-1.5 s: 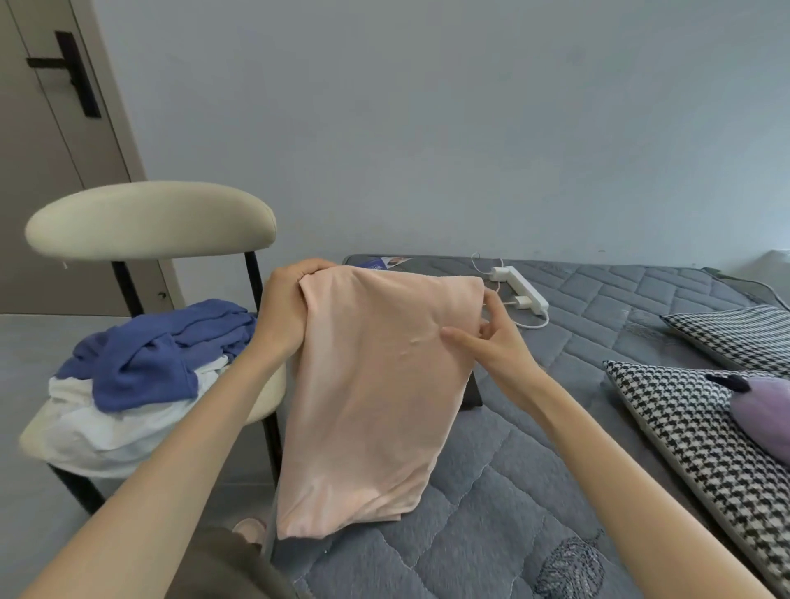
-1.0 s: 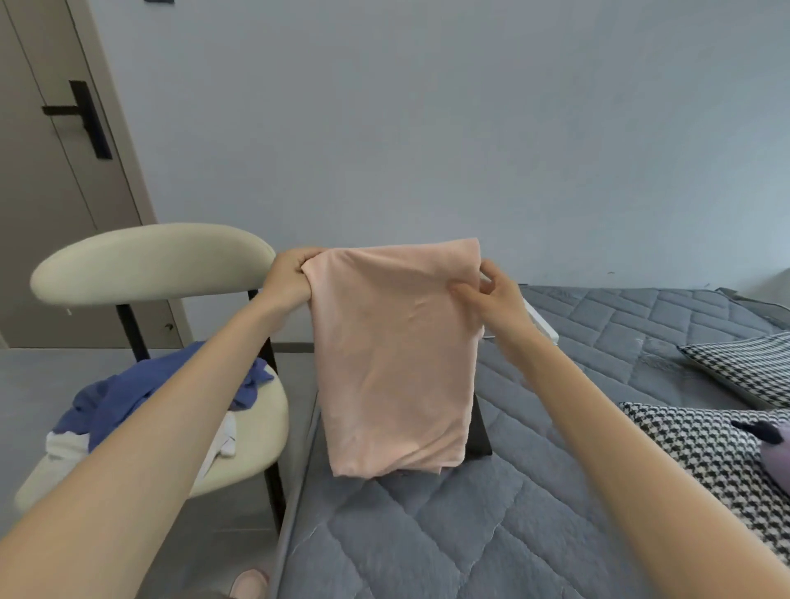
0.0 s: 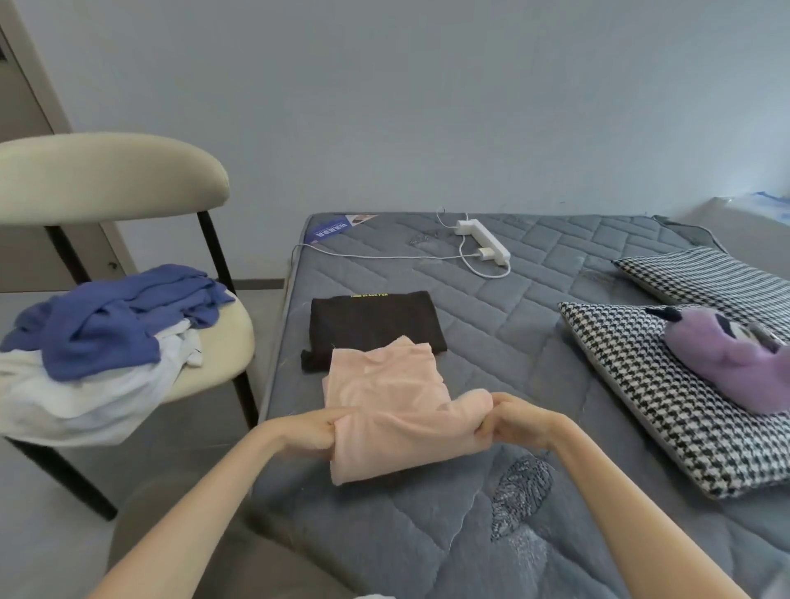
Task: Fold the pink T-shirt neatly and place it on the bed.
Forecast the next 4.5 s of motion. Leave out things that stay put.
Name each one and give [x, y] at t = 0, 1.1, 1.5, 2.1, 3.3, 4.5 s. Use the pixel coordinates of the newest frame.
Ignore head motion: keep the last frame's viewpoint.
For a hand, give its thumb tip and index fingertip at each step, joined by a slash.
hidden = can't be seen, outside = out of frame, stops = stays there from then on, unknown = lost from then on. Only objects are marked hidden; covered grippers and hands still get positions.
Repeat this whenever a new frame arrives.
pink T-shirt: [395, 414] [385, 418] [380, 420] [378, 424] [381, 419] [369, 314]
left hand: [355, 434]/[371, 416] [323, 384]/[328, 391] [310, 391]/[306, 383] [349, 405]/[340, 380] [336, 410]/[326, 412] [328, 306]/[318, 302]
right hand: [482, 439]/[458, 426] [437, 369]/[430, 372] [440, 382]/[436, 366] [392, 396]/[389, 372] [426, 395]/[436, 408] [413, 298]/[422, 298]

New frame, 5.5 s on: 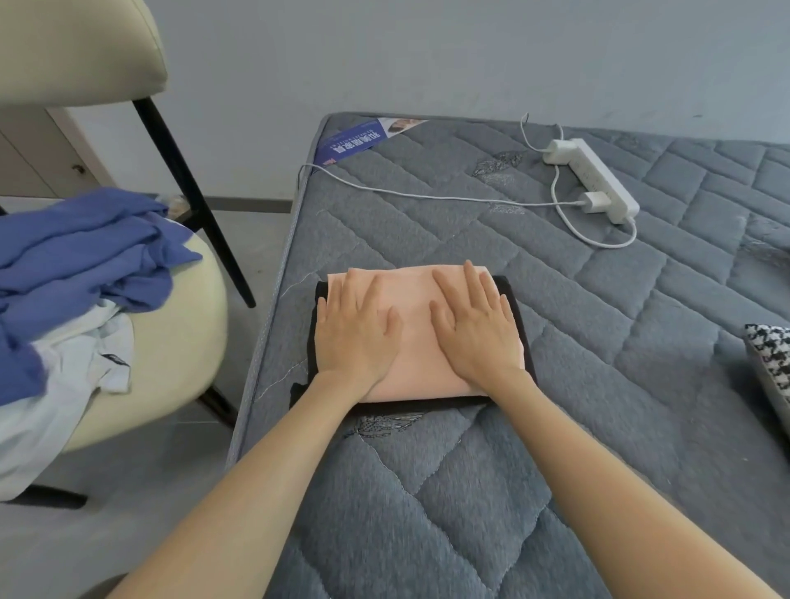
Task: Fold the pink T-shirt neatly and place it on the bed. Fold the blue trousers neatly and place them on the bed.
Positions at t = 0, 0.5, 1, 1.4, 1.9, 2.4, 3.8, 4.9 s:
blue trousers: [62, 269] [62, 269] [62, 269] [62, 269] [62, 269] [17, 272] [188, 268] [339, 299]
left hand: [387, 308]/[373, 274] [355, 305]/[349, 278] [205, 304]/[217, 264] outside outside outside unknown
right hand: [438, 302]/[441, 269] [454, 304]/[460, 271] [362, 303]/[349, 261] [188, 382]/[173, 331] [22, 394]/[7, 352] outside unknown

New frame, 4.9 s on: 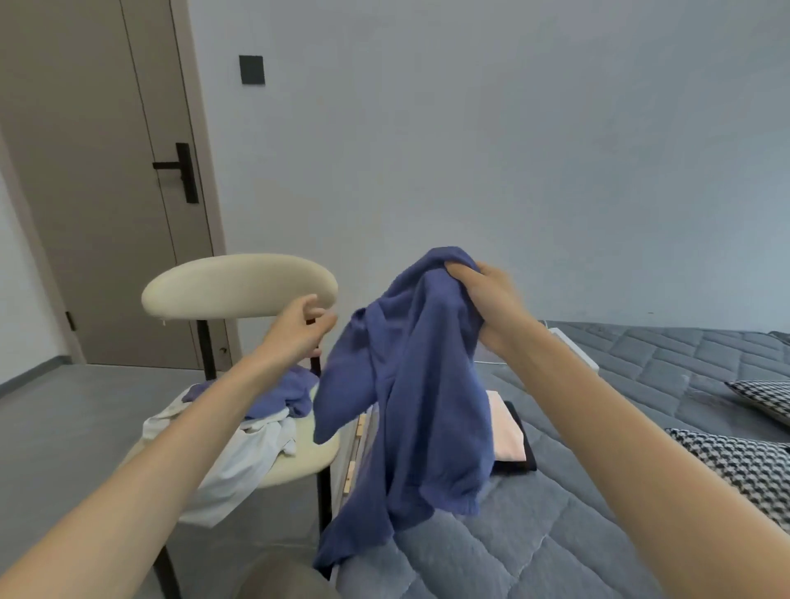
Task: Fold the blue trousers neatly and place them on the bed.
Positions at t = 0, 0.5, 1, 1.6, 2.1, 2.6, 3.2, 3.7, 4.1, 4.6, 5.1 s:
blue trousers: [420, 389] [438, 368] [393, 344] [242, 402] [130, 441] [164, 449] [136, 448] [114, 461] [94, 449] [131, 440] [128, 445]
left hand: [333, 312]/[321, 294] [424, 488]/[418, 358] [390, 363]/[383, 382] [129, 244]/[148, 246] [19, 265]/[47, 284] outside/[23, 309] outside outside outside [80, 290]/[66, 272] [81, 301]/[72, 283]
right hand: [449, 268]/[437, 273] [461, 264]/[480, 256] [425, 220]/[390, 229] [221, 272]/[199, 288] [217, 325]/[218, 336] [203, 281]/[211, 275] [218, 295]/[212, 290] [207, 288]/[196, 278] [194, 231]/[184, 220] [85, 255]/[59, 269] [102, 283]/[129, 270]

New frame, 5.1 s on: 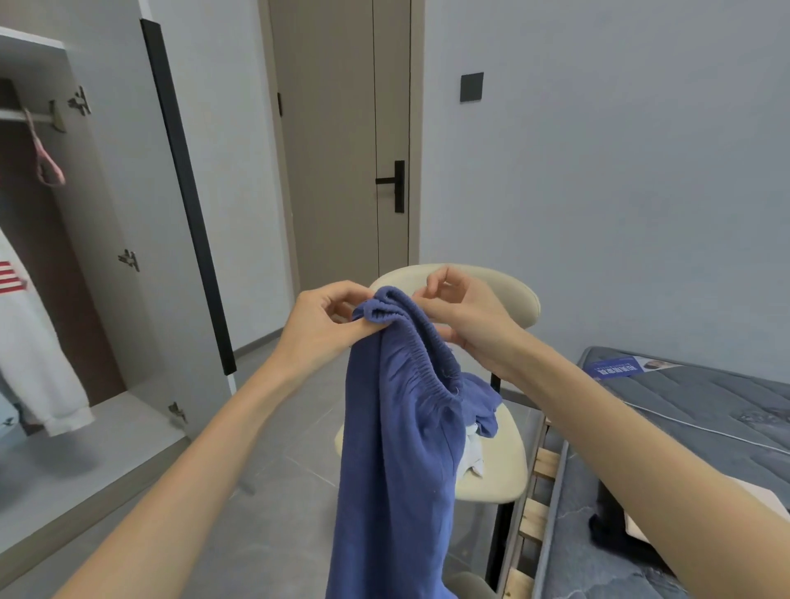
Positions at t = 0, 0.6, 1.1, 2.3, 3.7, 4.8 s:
blue trousers: [397, 445] [361, 464] [353, 468] [274, 425] [288, 452] [290, 441]
left hand: [388, 317]/[386, 302] [339, 326]/[344, 310] [324, 348]/[326, 333] [211, 269]/[215, 263] [216, 304]/[216, 331] [231, 282]/[245, 288]
right hand: [406, 304]/[429, 296] [371, 384]/[351, 382] [399, 409]/[404, 405] [286, 304]/[297, 292] [330, 296]/[330, 293] [342, 254]/[332, 259]

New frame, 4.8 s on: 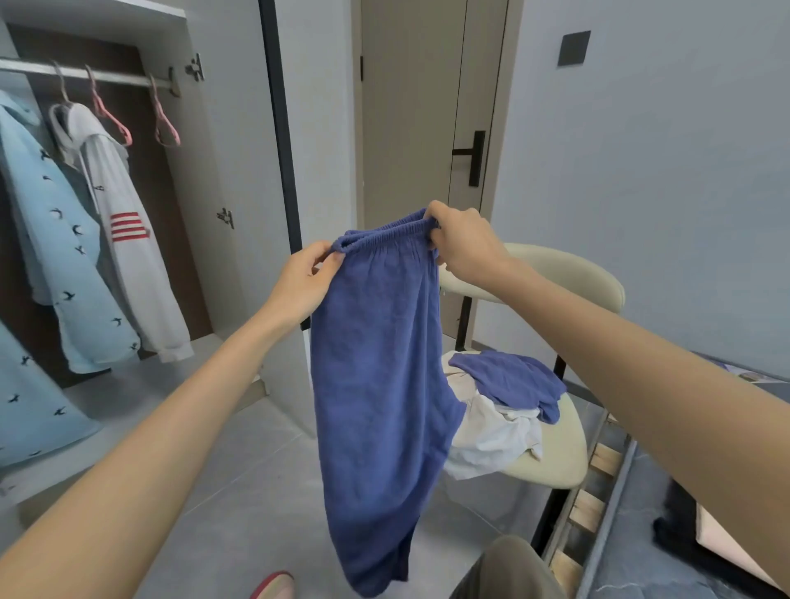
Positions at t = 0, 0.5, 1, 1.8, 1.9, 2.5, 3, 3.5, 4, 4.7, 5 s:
blue trousers: [380, 395] [380, 353] [523, 421] outside outside outside outside outside outside outside outside
left hand: [340, 247]/[351, 253] [356, 209]/[366, 214] [679, 241]/[664, 246] unknown
right hand: [441, 229]/[430, 232] [448, 194]/[427, 194] [702, 232]/[686, 220] outside outside unknown

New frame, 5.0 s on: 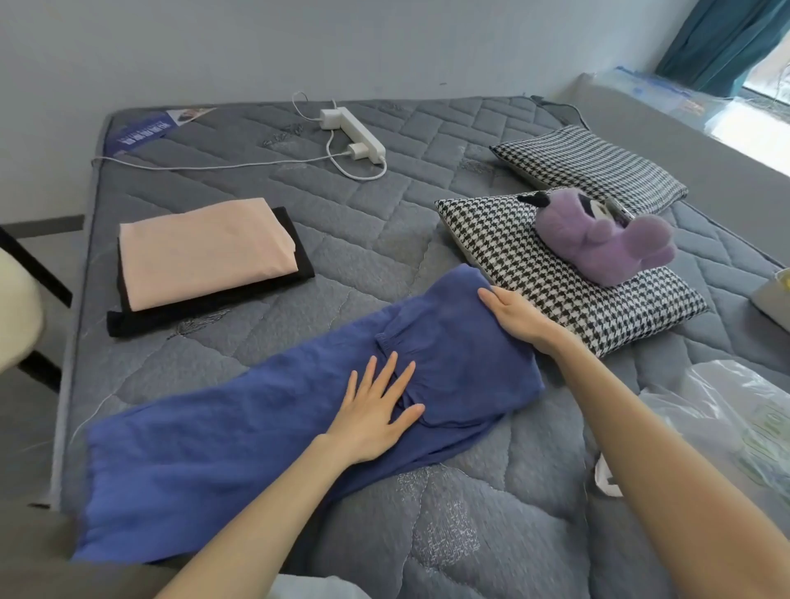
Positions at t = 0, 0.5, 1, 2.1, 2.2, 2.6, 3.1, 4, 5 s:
blue trousers: [315, 408] [305, 446] [291, 427] [285, 433] [285, 434] [285, 434] [312, 423] [347, 387] [276, 451]
left hand: [420, 405]/[411, 359] [303, 391]/[320, 380] [318, 415]/[315, 417] [421, 446]/[427, 445] [422, 449]/[432, 447] [434, 443]/[421, 438] [316, 418]/[307, 378] [323, 389]/[319, 348] [218, 398]/[229, 394]
right hand: [480, 288]/[472, 304] [336, 351]/[336, 323] [363, 352]/[347, 344] [377, 292]/[374, 294] [371, 286]/[367, 288] [392, 307]/[394, 321] [360, 357]/[374, 368] [397, 306]/[406, 300] [247, 405]/[240, 377]

